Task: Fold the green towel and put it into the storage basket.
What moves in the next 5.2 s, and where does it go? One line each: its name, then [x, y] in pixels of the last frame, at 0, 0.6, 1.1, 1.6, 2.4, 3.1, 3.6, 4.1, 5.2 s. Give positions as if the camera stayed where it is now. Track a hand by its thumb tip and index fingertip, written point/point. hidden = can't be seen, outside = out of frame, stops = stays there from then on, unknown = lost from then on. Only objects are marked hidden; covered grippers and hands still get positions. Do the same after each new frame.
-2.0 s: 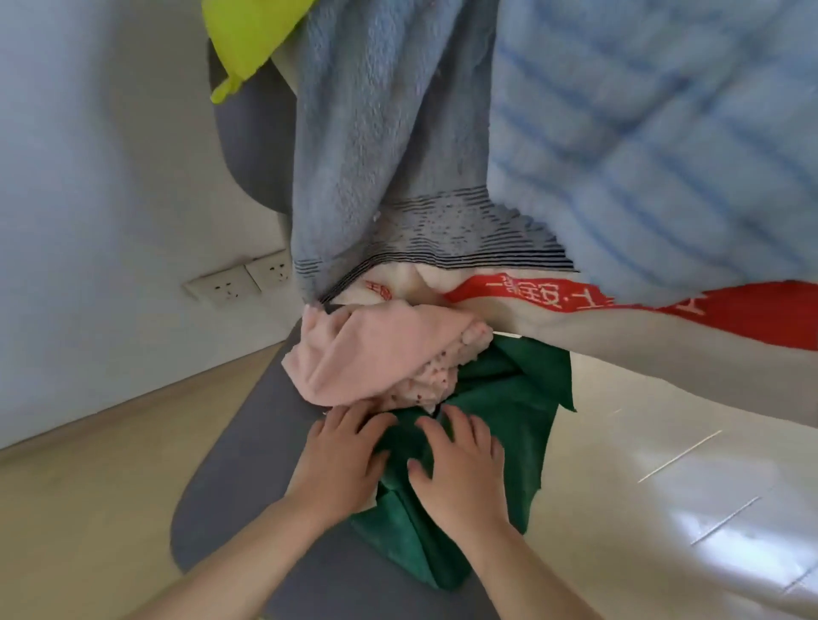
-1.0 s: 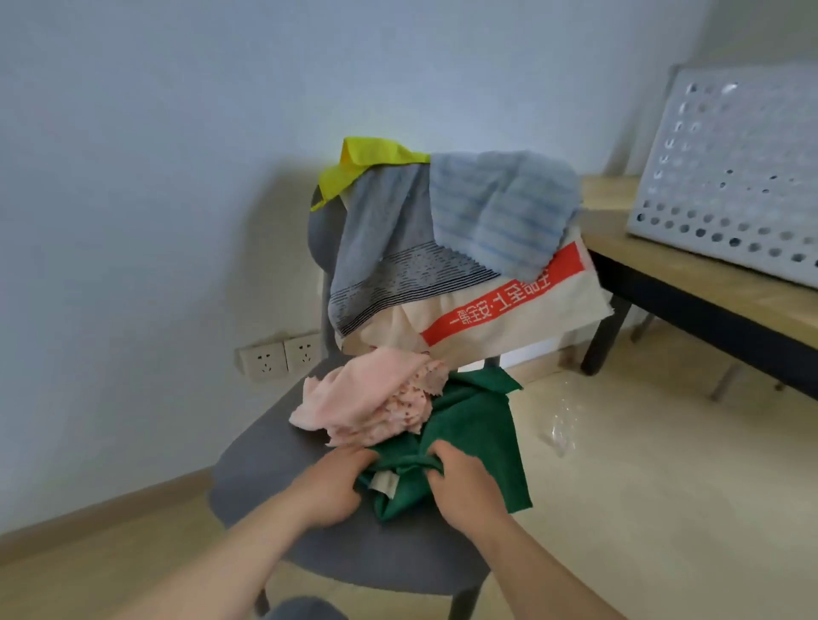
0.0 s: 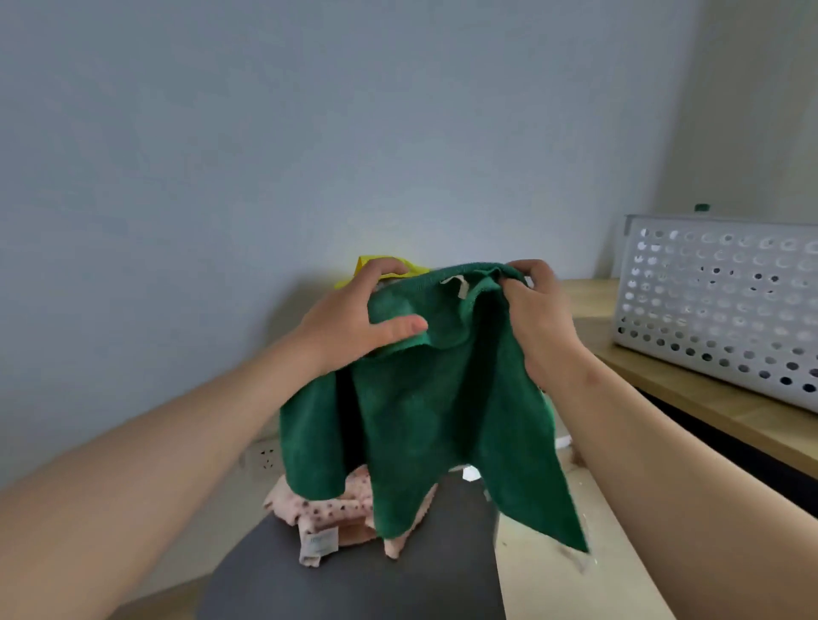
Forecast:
green towel: [428, 390] [388, 417] [365, 550] [368, 590] [370, 568] [365, 585] [383, 562] [368, 618] [367, 601]
left hand: [426, 326]/[414, 274] [266, 308]/[295, 282] [304, 604]/[323, 590] [337, 523]/[346, 482] [354, 562]/[363, 551] outside [313, 556]/[326, 552] [307, 572]/[311, 564] [356, 580]/[341, 560]
right hand: [500, 276]/[495, 270] [472, 341]/[464, 295] [446, 616]/[433, 597] [407, 568]/[414, 538] [409, 572]/[412, 573] outside [448, 614]/outside [458, 578]/[469, 587] [460, 577]/[473, 588]

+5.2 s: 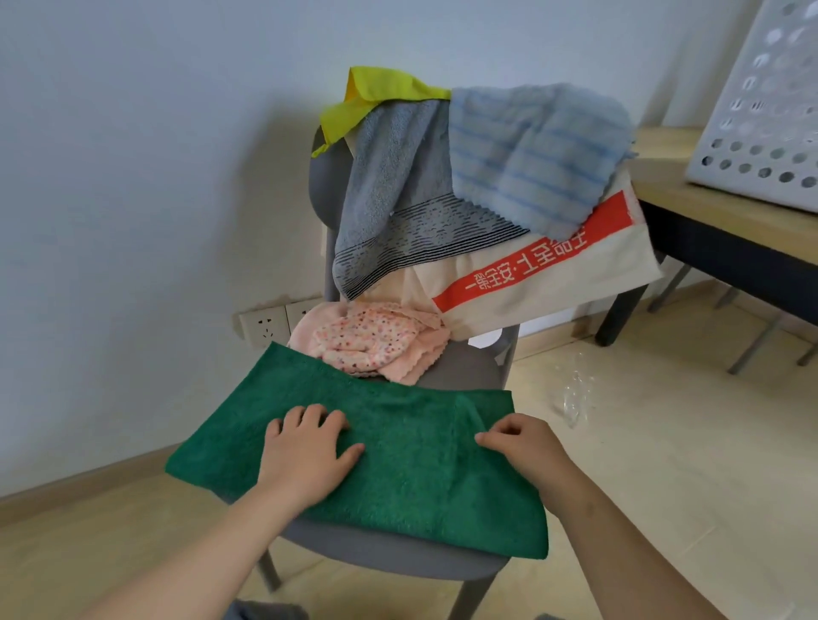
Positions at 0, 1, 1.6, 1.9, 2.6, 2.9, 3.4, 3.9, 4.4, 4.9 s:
green towel: [377, 454] [376, 459] [377, 452] [380, 455] [374, 453] [376, 459] [397, 470] [399, 469] [384, 453] [370, 465]
left hand: [365, 436]/[348, 419] [367, 400]/[392, 380] [378, 408]/[372, 381] [376, 419]/[368, 388] [362, 409]/[345, 382] [366, 425]/[362, 405] [359, 398]/[363, 385] [361, 398]/[356, 390] [329, 377]/[324, 364] [263, 409]/[251, 391]
right hand: [473, 434]/[486, 444] [484, 400]/[483, 380] [490, 419]/[500, 403] [478, 405]/[492, 412] [493, 412]/[513, 395] [508, 426]/[511, 422] [548, 436]/[541, 423] [548, 418]/[540, 416] [531, 378]/[526, 366] [435, 420]/[439, 400]

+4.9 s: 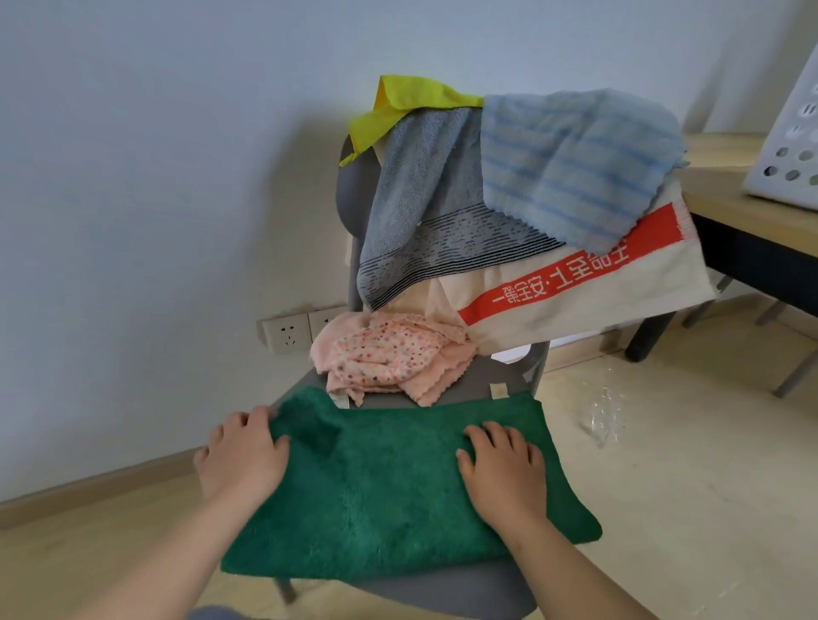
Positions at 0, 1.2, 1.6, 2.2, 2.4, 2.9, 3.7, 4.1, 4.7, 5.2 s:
green towel: [390, 486] [390, 472] [396, 472] [414, 471] [420, 465] [422, 467] [410, 476] [430, 483] [446, 477] [468, 475]
left hand: [283, 423]/[271, 403] [271, 422]/[286, 387] [404, 468]/[387, 423] [388, 404]/[389, 402] [431, 445]/[416, 413] [388, 412]/[401, 407] [378, 474]/[393, 451] [381, 469]/[387, 447] [437, 529]/[429, 455] [431, 498]/[434, 444]
right hand: [459, 441]/[463, 419] [471, 438]/[481, 413] [550, 476]/[556, 488] [569, 492]/[566, 491] [594, 485]/[583, 470] [572, 392]/[549, 381] [459, 480]/[454, 478] [492, 474]/[506, 441] [508, 459]/[530, 446] [529, 454]/[520, 429]

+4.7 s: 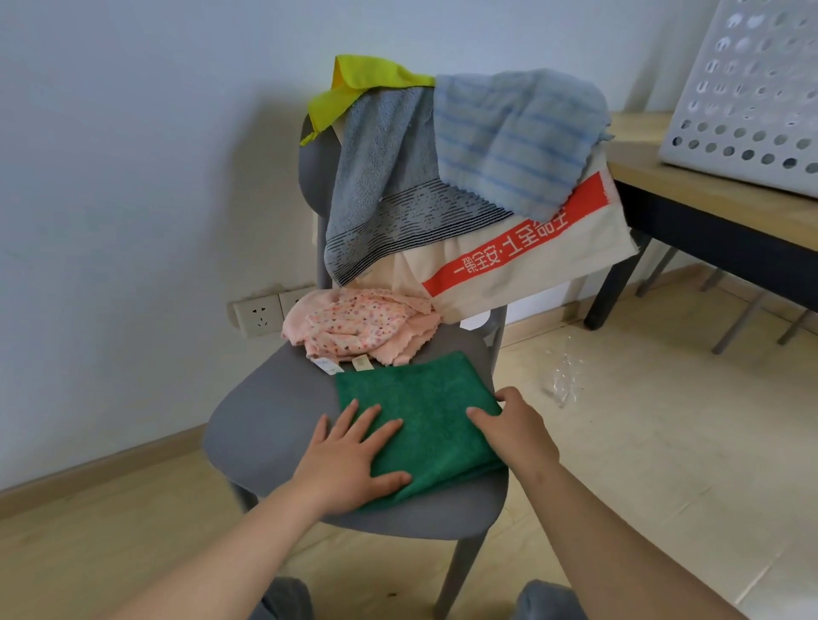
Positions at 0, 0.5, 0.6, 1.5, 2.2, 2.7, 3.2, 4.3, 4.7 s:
green towel: [415, 428] [434, 423] [427, 431] [403, 429] [414, 423] [413, 421] [418, 414] outside outside
left hand: [408, 471]/[400, 411] [402, 446]/[404, 401] [396, 429]/[391, 387] [369, 400]/[371, 391] [369, 414]/[370, 414] [366, 410]/[355, 420] [372, 422]/[353, 406] outside outside
right hand: [469, 407]/[489, 397] [486, 399]/[478, 379] [471, 406]/[458, 386] [411, 471]/[419, 430] [457, 461]/[456, 450] [456, 438]/[468, 439] [455, 418]/[458, 408] outside outside

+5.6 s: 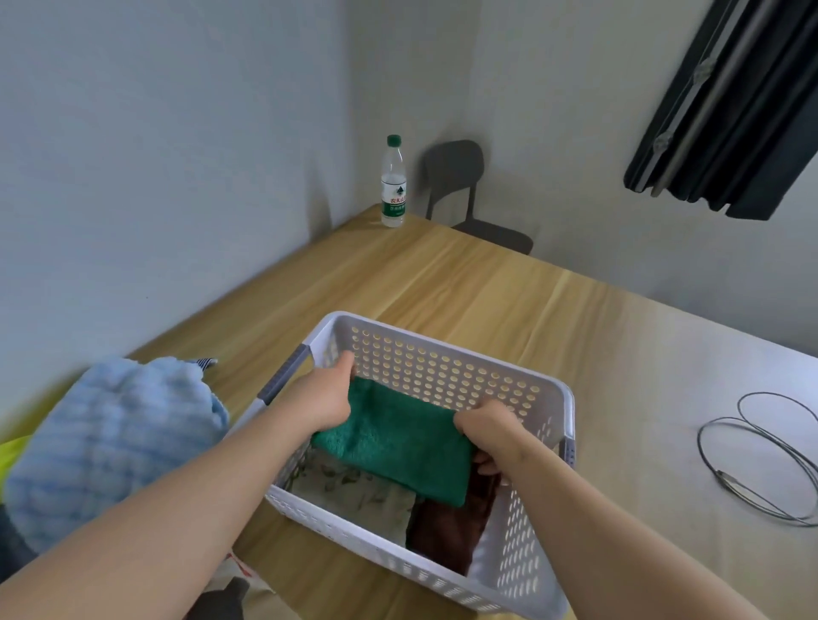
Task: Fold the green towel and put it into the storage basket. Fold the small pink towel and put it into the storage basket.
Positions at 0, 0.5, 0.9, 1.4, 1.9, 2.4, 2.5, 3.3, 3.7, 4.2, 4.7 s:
green towel: [399, 437] [403, 440] [390, 438] [371, 424] stops
left hand: [334, 398]/[347, 370] [332, 402]/[346, 383] [338, 398]/[353, 392] outside outside outside outside outside outside outside outside
right hand: [462, 424]/[461, 430] [459, 430]/[476, 417] [425, 414]/[432, 404] [93, 543]/[44, 556] outside outside outside outside outside outside outside

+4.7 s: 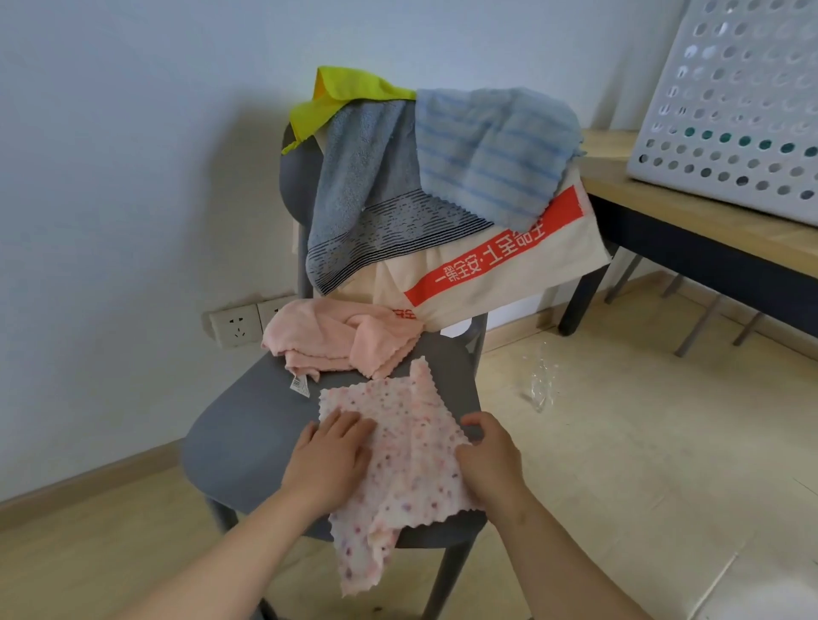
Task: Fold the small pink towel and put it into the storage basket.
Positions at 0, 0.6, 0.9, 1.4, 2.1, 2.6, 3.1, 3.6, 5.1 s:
small pink dotted towel: [396, 460] [381, 460] [384, 439] [389, 429] [379, 431] [365, 459] [363, 441] [366, 423] [396, 443]
left hand: [367, 436]/[375, 409] [364, 426]/[360, 394] [373, 405]/[373, 376] [371, 451]/[381, 434] [315, 501]/[333, 486] [329, 496]/[325, 461] [289, 418]/[297, 412] [292, 388]/[289, 403] [357, 439]/[358, 408]
right hand: [458, 441]/[455, 418] [399, 432]/[405, 401] [400, 415]/[412, 385] [408, 458]/[410, 452] [450, 540]/[442, 522] [390, 491]/[408, 475] [432, 419]/[432, 422] [445, 396]/[451, 381] [447, 431]/[448, 444]

